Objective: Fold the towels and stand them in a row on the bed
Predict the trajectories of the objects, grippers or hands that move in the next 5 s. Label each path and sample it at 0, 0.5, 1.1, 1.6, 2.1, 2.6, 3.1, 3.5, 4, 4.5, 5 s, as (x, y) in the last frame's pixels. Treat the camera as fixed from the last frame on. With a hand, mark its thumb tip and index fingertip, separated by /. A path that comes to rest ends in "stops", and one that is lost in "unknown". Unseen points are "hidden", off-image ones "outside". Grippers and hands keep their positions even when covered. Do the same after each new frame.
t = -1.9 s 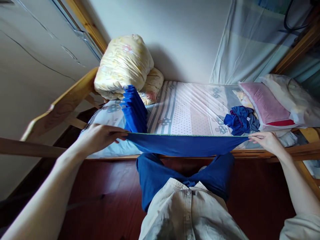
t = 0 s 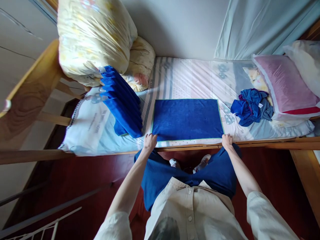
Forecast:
left hand: (155, 138)/(158, 135) (174, 131)/(173, 124) (173, 132)/(171, 124) (174, 131)/(172, 124) (174, 130)/(173, 124) (185, 126)/(187, 120) (155, 126)/(157, 122) (193, 121)/(196, 116) (165, 107)/(162, 102) stops
right hand: (224, 138)/(222, 138) (182, 129)/(182, 121) (197, 125)/(195, 119) (217, 124)/(218, 119) (190, 128)/(192, 121) (191, 128)/(192, 121) (190, 128)/(192, 121) (190, 129)/(192, 122) (190, 128)/(192, 121) (185, 122)/(186, 115) (211, 112)/(214, 107)

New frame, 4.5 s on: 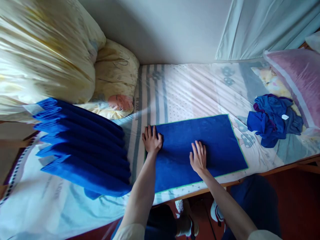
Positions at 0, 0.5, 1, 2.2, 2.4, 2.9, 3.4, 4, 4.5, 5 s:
blue towel with green trim: (193, 151) (193, 151) (193, 151) (193, 151) (193, 151) (193, 151) (193, 151) (195, 150) (205, 155) (246, 197)
left hand: (159, 134)/(154, 126) (159, 134)/(154, 126) (159, 134)/(154, 126) (160, 178)/(151, 170) (160, 181)/(151, 174) (183, 171)/(185, 162) (192, 132)/(193, 126) (191, 120)/(191, 119) (192, 116)/(193, 113) (184, 119)/(183, 116)
right hand: (192, 153)/(191, 143) (222, 131)/(225, 124) (185, 134)/(186, 124) (235, 150)/(233, 141) (238, 165)/(236, 156) (204, 187)/(202, 185) (200, 178)/(200, 180) (201, 179)/(199, 180) (215, 191)/(211, 190) (299, 209)/(277, 197)

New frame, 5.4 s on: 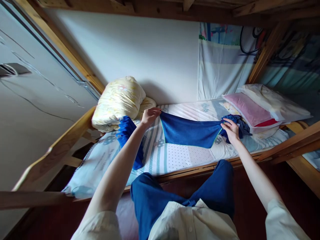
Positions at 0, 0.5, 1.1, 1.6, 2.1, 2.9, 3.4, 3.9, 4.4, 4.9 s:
blue towel with green trim: (190, 131) (188, 131) (183, 148) (180, 129) (184, 146) (185, 150) stops
left hand: (162, 112)/(161, 110) (151, 123)/(148, 120) (153, 136)/(151, 135) (157, 138)/(155, 137) (165, 163)/(163, 162) (164, 168)/(161, 167) (166, 154)/(162, 155) (166, 141)/(163, 142) (166, 140)/(168, 140) (166, 138)/(166, 138)
right hand: (220, 124)/(222, 120) (222, 125)/(222, 122) (208, 128)/(210, 126) (204, 132)/(206, 132) (203, 154)/(205, 154) (205, 158)/(210, 157) (201, 148)/(207, 148) (198, 136)/(202, 137) (198, 135)/(199, 136) (199, 134)/(199, 134)

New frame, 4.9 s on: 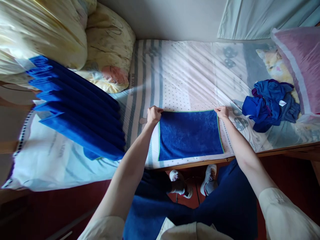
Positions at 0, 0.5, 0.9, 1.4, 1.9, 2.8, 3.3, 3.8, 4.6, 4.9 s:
left hand: (161, 110)/(162, 110) (162, 115)/(162, 114) (173, 124)/(171, 115) (186, 149)/(184, 139) (164, 160)/(160, 150) (162, 156)/(164, 152) (164, 157)/(163, 153) (161, 161)/(162, 158) (160, 152)/(160, 152) (157, 152)/(159, 152)
right hand: (214, 110)/(214, 110) (209, 112)/(212, 109) (199, 122)/(199, 113) (192, 146)/(192, 135) (225, 155)/(224, 146) (221, 145)/(222, 145) unknown

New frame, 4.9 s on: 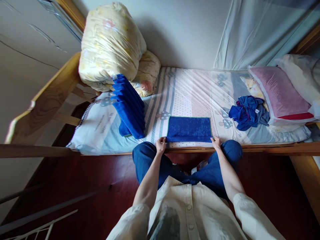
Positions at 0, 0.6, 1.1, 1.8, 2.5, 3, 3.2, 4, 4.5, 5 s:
left hand: (165, 137)/(166, 138) (169, 139)/(168, 140) (167, 137)/(167, 140) (166, 137)/(166, 141) (164, 138)/(163, 136) (169, 145)/(173, 138) (168, 144)/(173, 137) (165, 143)/(169, 141) (168, 138)/(167, 138) (165, 137)/(166, 138)
right hand: (210, 138)/(210, 139) (210, 137)/(211, 140) (211, 139)/(211, 141) (210, 138)/(210, 140) (212, 136)/(212, 135) (209, 144)/(206, 138) (210, 143)/(206, 137) (211, 141)/(209, 139) stops

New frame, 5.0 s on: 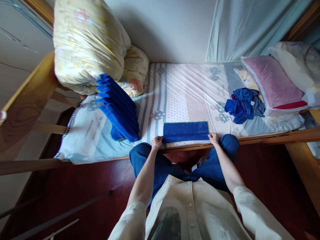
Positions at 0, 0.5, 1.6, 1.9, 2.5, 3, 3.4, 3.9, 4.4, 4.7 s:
left hand: (162, 137)/(163, 138) (163, 137)/(163, 138) (166, 144)/(168, 136) (164, 142)/(168, 135) (164, 144)/(168, 139) (161, 141)/(163, 137) (162, 138)/(162, 138) (162, 138)/(162, 139) (162, 139)/(161, 137) (165, 140)/(166, 137)
right hand: (208, 134)/(209, 137) (208, 135)/(207, 137) (207, 140)/(204, 134) (208, 140)/(204, 134) (209, 139)/(206, 136) (209, 135)/(208, 134) (208, 134)/(208, 135) (207, 133)/(207, 135) (207, 133)/(207, 134) (208, 134)/(207, 131)

